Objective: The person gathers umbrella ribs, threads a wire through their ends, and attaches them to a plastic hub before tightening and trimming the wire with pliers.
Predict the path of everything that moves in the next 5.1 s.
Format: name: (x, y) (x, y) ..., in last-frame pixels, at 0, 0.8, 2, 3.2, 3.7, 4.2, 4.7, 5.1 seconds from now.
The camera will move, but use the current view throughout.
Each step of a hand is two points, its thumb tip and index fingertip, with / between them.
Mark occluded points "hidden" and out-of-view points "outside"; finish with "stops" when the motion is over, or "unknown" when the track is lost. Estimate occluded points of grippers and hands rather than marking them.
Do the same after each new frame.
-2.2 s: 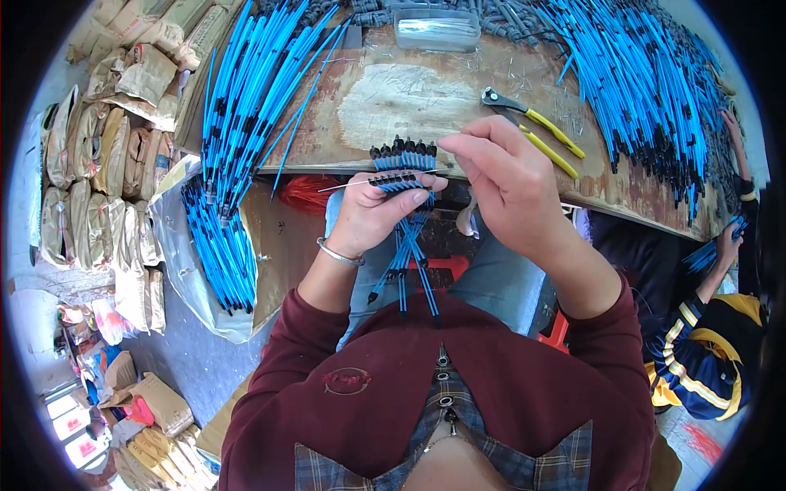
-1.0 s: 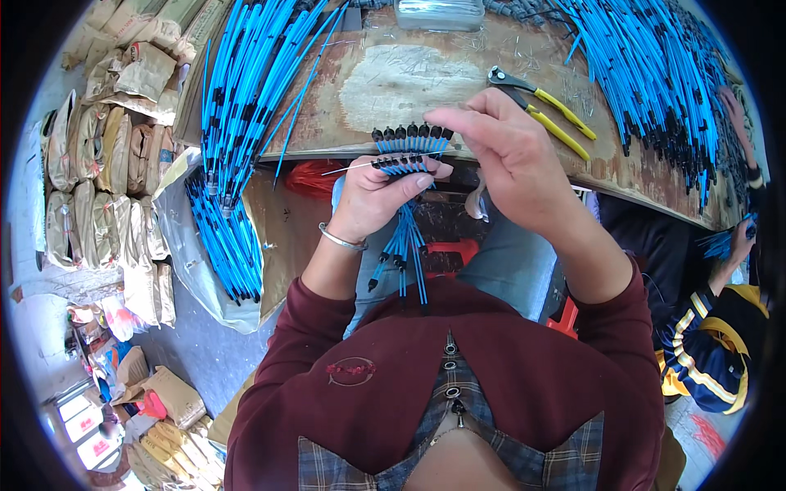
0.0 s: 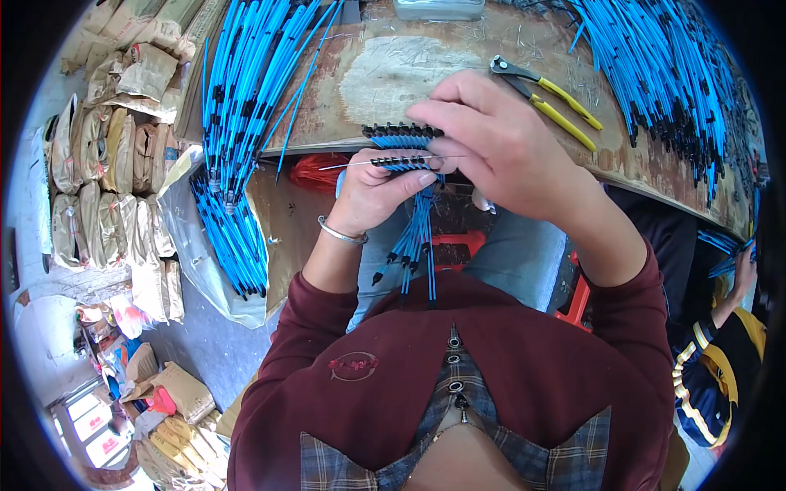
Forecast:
bundle of blue and black umbrella ribs: (411, 188) (414, 189) (399, 237) hidden hidden (421, 197) (415, 210) (421, 213)
left hand: (429, 178)/(437, 160) (434, 173)/(443, 156) (389, 215)/(415, 206) (396, 206)/(390, 191) (420, 174)/(402, 171) (396, 194)/(432, 178) (404, 248)/(414, 232) (422, 241)/(420, 229)
right hand: (445, 139)/(424, 117) (466, 123)/(459, 101) (558, 90)/(552, 69) outside (462, 46)/(461, 43) (536, 140)/(529, 134) (525, 136)/(517, 124) (522, 131)/(513, 118)

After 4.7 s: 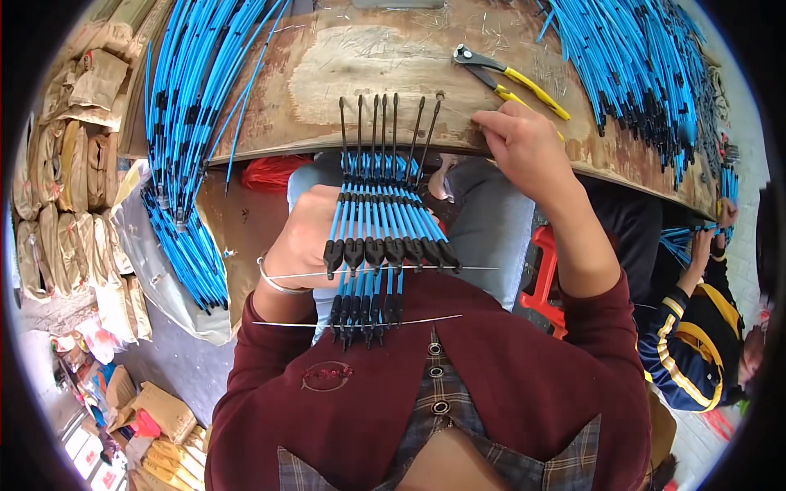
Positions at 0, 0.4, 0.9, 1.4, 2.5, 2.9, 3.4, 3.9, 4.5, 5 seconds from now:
bundle of blue and black umbrella ribs: (378, 221) (384, 219) (385, 215) (370, 208) (349, 197) (344, 193) (350, 192) (359, 192) stops
thin metal wire: hidden hidden hidden hidden (392, 73) (379, 70) (351, 72) (374, 78) (398, 74) (419, 86)
left hand: (370, 265)/(379, 244) (387, 250)/(383, 237) (386, 245)/(391, 232) (383, 234)/(381, 233) (366, 227)/(380, 202) (359, 217)/(375, 195) (352, 225)/(367, 203) (360, 222)/(379, 197) (363, 230)/(378, 201) (362, 210)/(385, 194)
right hand: (490, 128)/(481, 116) (486, 123)/(476, 110) (483, 120)/(473, 108) (456, 96)/(451, 88) (417, 75)/(411, 67) (403, 70)/(396, 63) (398, 69)/(362, 63) (412, 74)/(383, 77) (431, 72)/(407, 67) (446, 85)/(422, 78)

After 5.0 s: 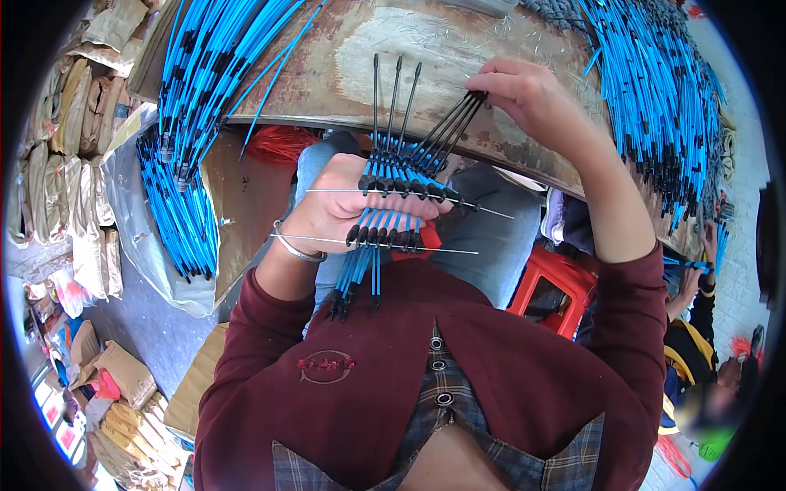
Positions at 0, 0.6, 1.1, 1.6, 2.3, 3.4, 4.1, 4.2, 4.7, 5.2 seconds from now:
bundle of blue and black umbrella ribs: (398, 184) (395, 180) (397, 178) (398, 179) (394, 176) (403, 288) (439, 255) (450, 251) (444, 259) (438, 253)
thin metal wire: (470, 90) (455, 82) (434, 67) (418, 63) (414, 57) hidden (460, 199) (471, 189) (472, 188) (462, 185)
left hand: (408, 205)/(432, 192) (411, 210)/(430, 190) (411, 212)/(428, 199) (412, 213)/(425, 199) (408, 212)/(417, 192) (408, 340)/(425, 327) (460, 258)/(472, 249) (472, 247)/(483, 236) (427, 239)/(428, 204) (449, 214)/(451, 205)
right hand: (496, 96)/(475, 83) (482, 87)/(463, 77) (468, 76)/(450, 69) (464, 74)/(429, 64) (455, 65)/(431, 62) (449, 145)/(412, 139) (459, 263)/(446, 230) (460, 263)/(462, 215) (439, 233)/(489, 199) (426, 221)/(457, 203)

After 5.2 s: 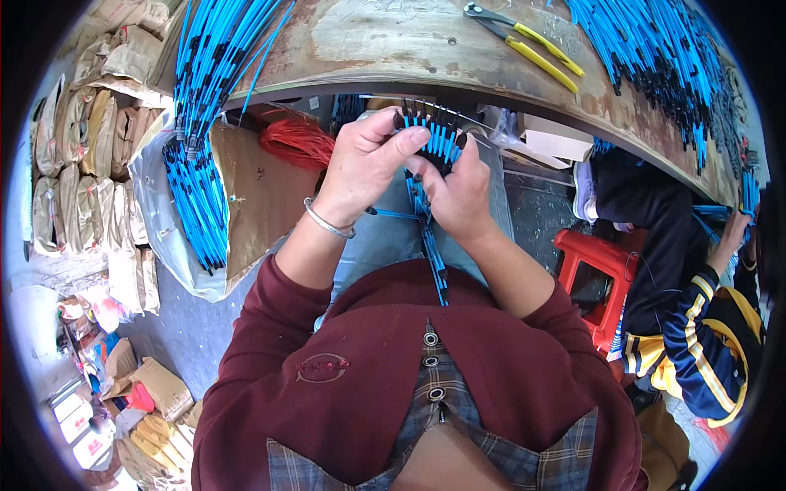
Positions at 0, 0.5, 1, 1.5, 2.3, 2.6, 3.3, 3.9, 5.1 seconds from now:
bundle of blue and black umbrella ribs: (425, 184) (418, 171) (429, 164) (431, 154) (415, 167) (421, 166) (417, 164) (411, 171) (394, 175)
gray plastic hub: hidden hidden hidden hidden (373, 82) (385, 81) (382, 81) (369, 96) (346, 121)
thin metal wire: (435, 108) (426, 109) (431, 112) (434, 111) (431, 103) (436, 100) (435, 103) (434, 105) (382, 96)
left hand: (422, 133)/(427, 129) (392, 98)/(395, 86) outside outside (358, 77)/(367, 52) (368, 78)/(380, 56) (391, 123)/(371, 57) (376, 120)/(363, 73) (353, 142)/(344, 99)
right hand: (410, 156)/(437, 131) (408, 149)/(428, 130) (413, 146)/(435, 128) (412, 141)/(433, 115) (405, 146)/(422, 127) (408, 144)/(425, 127) (401, 141)/(422, 118) (395, 152)/(415, 128) (375, 140)/(389, 129)

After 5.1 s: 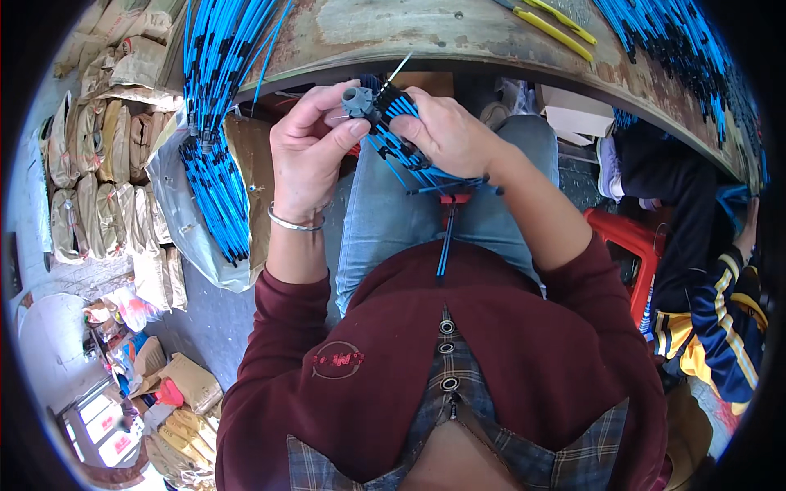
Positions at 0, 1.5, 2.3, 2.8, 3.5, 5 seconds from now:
bundle of blue and black umbrella ribs: (411, 153) (413, 152) (396, 164) (380, 160) (370, 168) (393, 178)
gray plastic hub: (357, 102) (374, 76) (340, 107) (319, 112) (307, 122) (334, 140)
thin metal wire: (393, 75) (412, 66) (366, 81) (350, 82) (327, 89) (365, 128)
left hand: (366, 123)/(354, 80) (389, 91)/(372, 74) (351, 125)/(336, 97) (343, 114)/(336, 101) (335, 125)/(321, 108) (372, 151)/(358, 113)
right hand: (389, 120)/(404, 109) (391, 108)/(401, 106) (386, 125)/(395, 121) (366, 134)/(379, 125) (353, 133)/(375, 133) (398, 157)/(393, 144)

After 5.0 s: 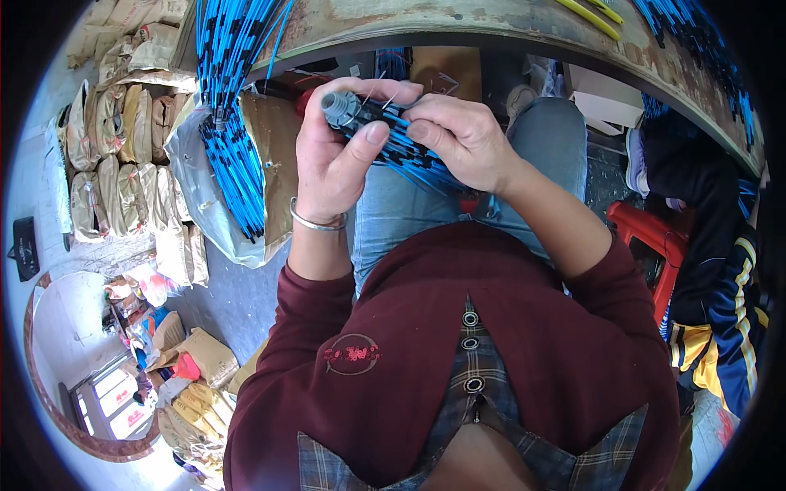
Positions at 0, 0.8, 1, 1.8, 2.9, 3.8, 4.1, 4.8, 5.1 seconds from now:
bundle of blue and black umbrella ribs: (407, 151) (399, 147) (395, 138) (431, 156) (434, 175) (437, 189) (434, 190) (440, 192) (443, 189)
yellow-handled pliers: (585, 11) (585, 11) (585, 11) (655, 11) (538, 174) (524, 142) (523, 210) (514, 165) (545, 165)
gray plastic hub: (341, 109) (337, 103) (338, 103) (392, 107) (439, 135) (414, 135) (426, 159) (421, 141) (442, 154)
thin metal wire: (377, 98) (353, 84) hidden hidden hidden hidden hidden hidden hidden
left hand: (382, 120)/(368, 82) (370, 91)/(369, 89) (371, 93)/(369, 92) (431, 114)/(427, 70) (484, 198)/(482, 121) (472, 183)/(461, 125) (465, 208)/(475, 160) (474, 175)/(467, 138) (490, 182)/(474, 150)
right hand: (414, 130)/(408, 116) (407, 118)/(408, 113) (496, 30)/(493, 12) (660, 2)/outside (568, 183)/(539, 131) (573, 256)/(546, 201) (576, 270)/(532, 219) (549, 200)/(526, 163) (597, 207)/(565, 170)

